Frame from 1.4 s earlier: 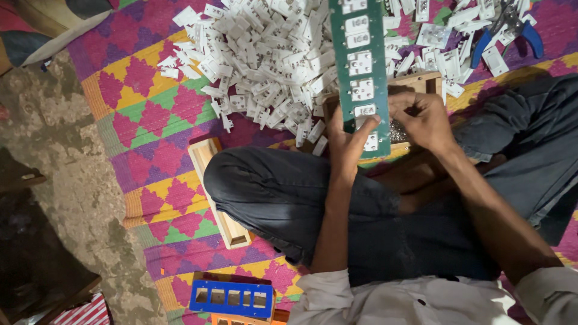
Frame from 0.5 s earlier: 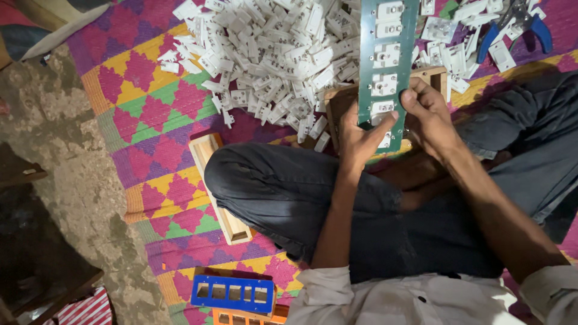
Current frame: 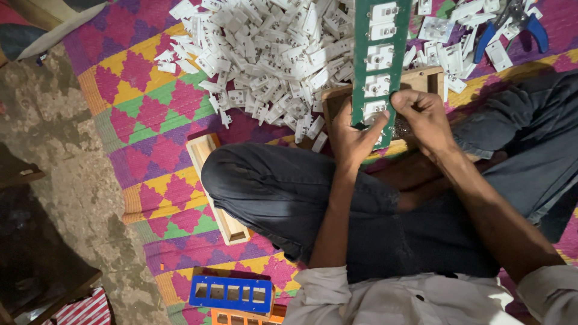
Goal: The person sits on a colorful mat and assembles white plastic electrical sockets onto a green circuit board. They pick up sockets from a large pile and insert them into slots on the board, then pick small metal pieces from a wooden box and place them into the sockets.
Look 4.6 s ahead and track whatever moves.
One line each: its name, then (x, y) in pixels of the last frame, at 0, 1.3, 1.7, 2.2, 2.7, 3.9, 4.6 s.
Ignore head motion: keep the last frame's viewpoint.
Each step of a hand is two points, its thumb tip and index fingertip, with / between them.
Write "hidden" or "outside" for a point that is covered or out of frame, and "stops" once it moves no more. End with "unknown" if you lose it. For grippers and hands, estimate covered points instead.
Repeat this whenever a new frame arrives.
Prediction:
green switchboard panel with white sockets: (378, 71) (373, 75) (361, 76) (364, 74) (368, 74) (362, 79) (375, 89)
left hand: (386, 112)/(375, 97) (379, 115)/(369, 99) (373, 115)/(367, 100) (375, 115)/(367, 98) (375, 116)/(368, 98) (383, 119)/(366, 91) (396, 119)/(381, 95)
right hand: (397, 98)/(388, 103) (394, 110)/(391, 106) (388, 115)/(393, 112) (386, 120)/(386, 104) (385, 116)/(396, 112) (377, 134)/(373, 114) (398, 103)/(395, 99)

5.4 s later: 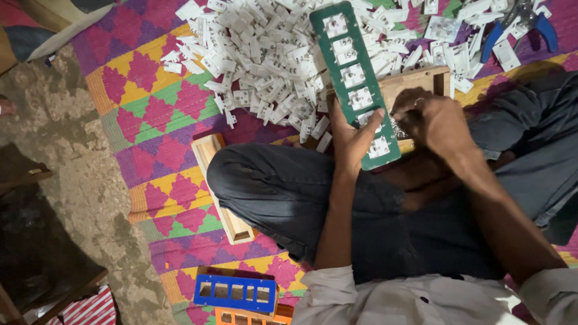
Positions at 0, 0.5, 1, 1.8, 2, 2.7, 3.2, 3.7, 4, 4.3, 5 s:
green switchboard panel with white sockets: (356, 87) (375, 90) (375, 88) (368, 90) (369, 90) (371, 98) (378, 110) (381, 111) (381, 111) (373, 110) (371, 115)
left hand: (381, 108)/(358, 89) (391, 118)/(374, 95) (394, 119)/(376, 89) (390, 120)/(374, 91) (389, 122)/(374, 93) (386, 118)/(374, 95) (394, 117)/(380, 90) (398, 119)/(384, 93) (396, 119)/(383, 93) (390, 116)/(373, 89) (388, 117)/(370, 97)
right hand: (401, 114)/(398, 106) (397, 104)/(393, 98) (397, 105)/(394, 97) (389, 117)/(393, 101) (389, 117)/(392, 99) (382, 132)/(379, 117) (411, 93)/(412, 94) (401, 103)/(397, 101) (404, 98)/(396, 92) (409, 95)/(402, 93) (396, 103)/(395, 96)

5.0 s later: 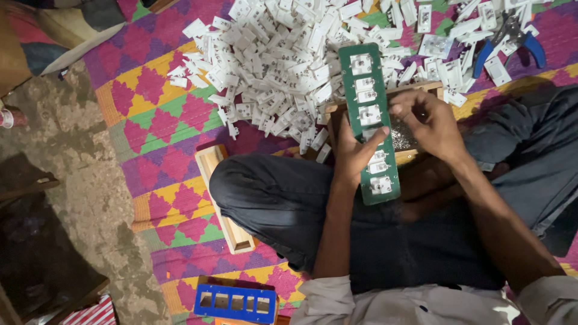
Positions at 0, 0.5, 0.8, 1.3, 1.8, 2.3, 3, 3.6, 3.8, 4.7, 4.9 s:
green switchboard panel with white sockets: (370, 125) (376, 125) (371, 126) (371, 123) (374, 122) (387, 127) (390, 130) (383, 132) (362, 125) (384, 136) (383, 135)
left hand: (387, 128)/(369, 108) (392, 129)/(377, 110) (386, 127)/(377, 110) (381, 128)/(378, 112) (383, 130)/(380, 116) (394, 136)/(383, 110) (398, 139)/(386, 101) (389, 138)/(369, 101) (372, 128)/(351, 101) (391, 143)/(368, 105) (389, 143)/(373, 105)
right hand: (395, 115)/(394, 108) (391, 114)/(390, 109) (386, 128)/(390, 111) (395, 117)/(394, 110) (376, 143)/(375, 139) (407, 102)/(402, 97) (416, 91)/(402, 96) (410, 103)/(407, 102) (397, 132)/(396, 121) (403, 110)/(400, 105) (401, 108)/(401, 104)

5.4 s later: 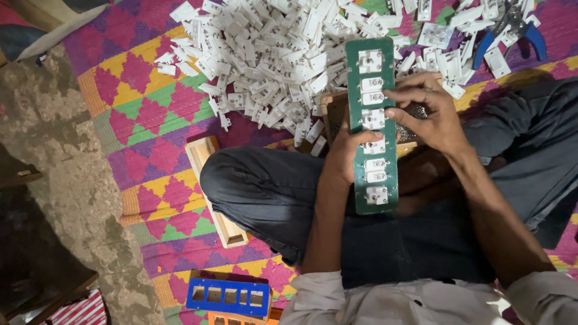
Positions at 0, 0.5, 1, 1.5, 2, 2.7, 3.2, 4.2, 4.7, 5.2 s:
green switchboard panel with white sockets: (373, 129) (369, 138) (360, 141) (372, 144) (373, 144) (380, 142) (372, 147) (371, 146) (369, 147) (376, 151)
left hand: (379, 138)/(374, 102) (357, 136)/(378, 105) (318, 110)/(359, 99) (341, 104)/(382, 100) (346, 103)/(385, 101) (368, 104)/(382, 96) (356, 104)/(390, 106) (354, 106)/(384, 101) (348, 105)/(388, 106) (366, 116)/(375, 110)
right hand: (388, 116)/(393, 103) (392, 114)/(388, 119) (374, 138)/(368, 130) (395, 98)/(396, 95) (397, 100)/(395, 97) (406, 85)/(391, 92) (399, 91)/(385, 106) (401, 90)/(389, 114) (398, 92)/(389, 113) (401, 97)/(390, 105)

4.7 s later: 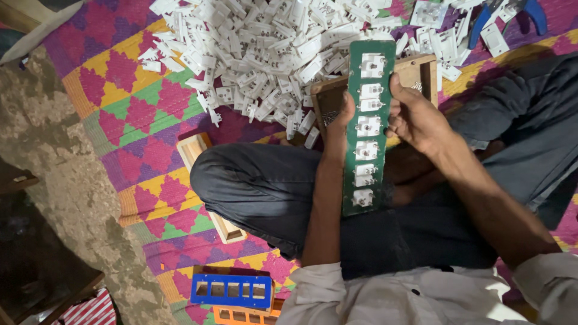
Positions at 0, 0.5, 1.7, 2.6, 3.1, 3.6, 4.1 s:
left hand: (344, 93)/(387, 92) (364, 103)/(373, 97) (386, 108)/(379, 92) (376, 105)/(364, 84) (370, 105)/(363, 86) (367, 107)/(364, 94) (370, 113)/(359, 89)
right hand: (397, 76)/(388, 99) (399, 81)/(389, 90) (397, 86)/(387, 86) (392, 95)/(388, 90) (386, 107)/(395, 101) (415, 89)/(404, 109) (370, 135)/(369, 131)

